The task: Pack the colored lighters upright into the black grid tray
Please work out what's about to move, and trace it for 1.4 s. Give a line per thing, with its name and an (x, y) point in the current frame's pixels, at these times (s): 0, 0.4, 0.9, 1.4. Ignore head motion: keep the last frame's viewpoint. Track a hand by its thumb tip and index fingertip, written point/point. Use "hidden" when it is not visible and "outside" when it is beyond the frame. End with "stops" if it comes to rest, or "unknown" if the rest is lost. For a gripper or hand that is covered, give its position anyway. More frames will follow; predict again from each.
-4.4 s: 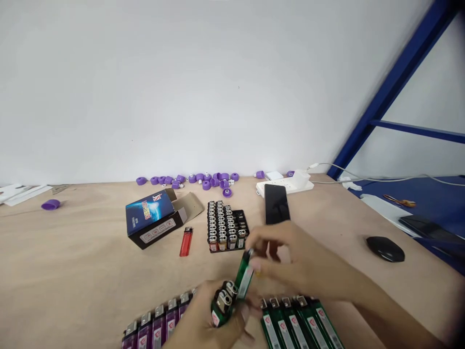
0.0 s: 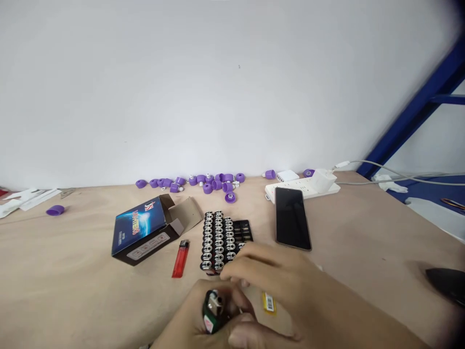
green lighter: (214, 311) (254, 238) (249, 242) (246, 243)
left hand: (250, 320)/(248, 315) (242, 308)/(245, 271) (236, 291)/(249, 269) (239, 295)/(251, 269)
right hand: (237, 325)/(234, 304) (272, 228)/(271, 231) (251, 236)/(247, 237) (245, 238)/(244, 245)

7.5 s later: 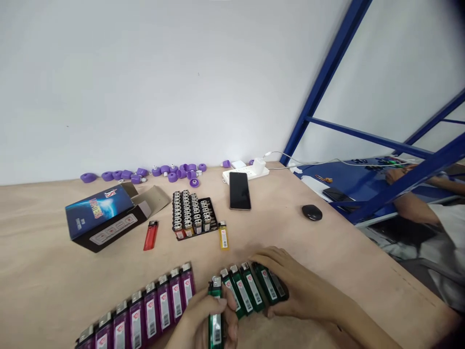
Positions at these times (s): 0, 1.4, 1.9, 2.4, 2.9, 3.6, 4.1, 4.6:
second bunch of green lighters: (252, 287) (201, 261) (181, 235) (182, 233) (182, 236) (181, 223) (190, 202) hidden
green lighter: hidden (217, 253) (221, 178) (208, 200) hidden hidden hidden hidden
left hand: (228, 291)/(233, 303) (219, 251)/(224, 254) (187, 230)/(198, 218) (189, 235)/(199, 207) (187, 234)/(198, 208) (188, 217)/(197, 212) (202, 201)/(208, 209) unknown
right hand: (268, 320)/(247, 261) (212, 227)/(220, 232) (218, 160)/(219, 172) (210, 196)/(205, 194) (218, 203)/(198, 197) (221, 208)/(192, 192) (197, 194)/(197, 192) (200, 185)/(207, 197)

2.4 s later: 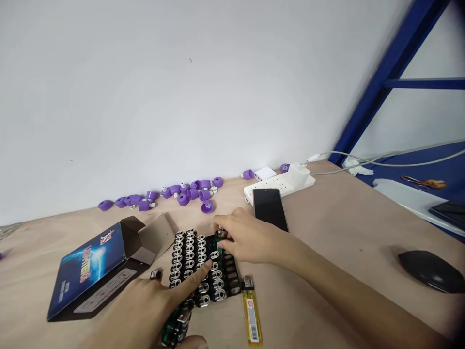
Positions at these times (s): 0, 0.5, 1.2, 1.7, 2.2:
second bunch of green lighters: (177, 325) (179, 325) (169, 317) (169, 307) hidden
left hand: (190, 323)/(207, 261) (189, 317)/(206, 261) (181, 306)/(199, 282) (185, 322)/(206, 320) unknown
right hand: (222, 243)/(216, 237) (236, 254)/(206, 242) (242, 262)/(196, 235) (183, 284)/(187, 271) (191, 257)/(206, 284)

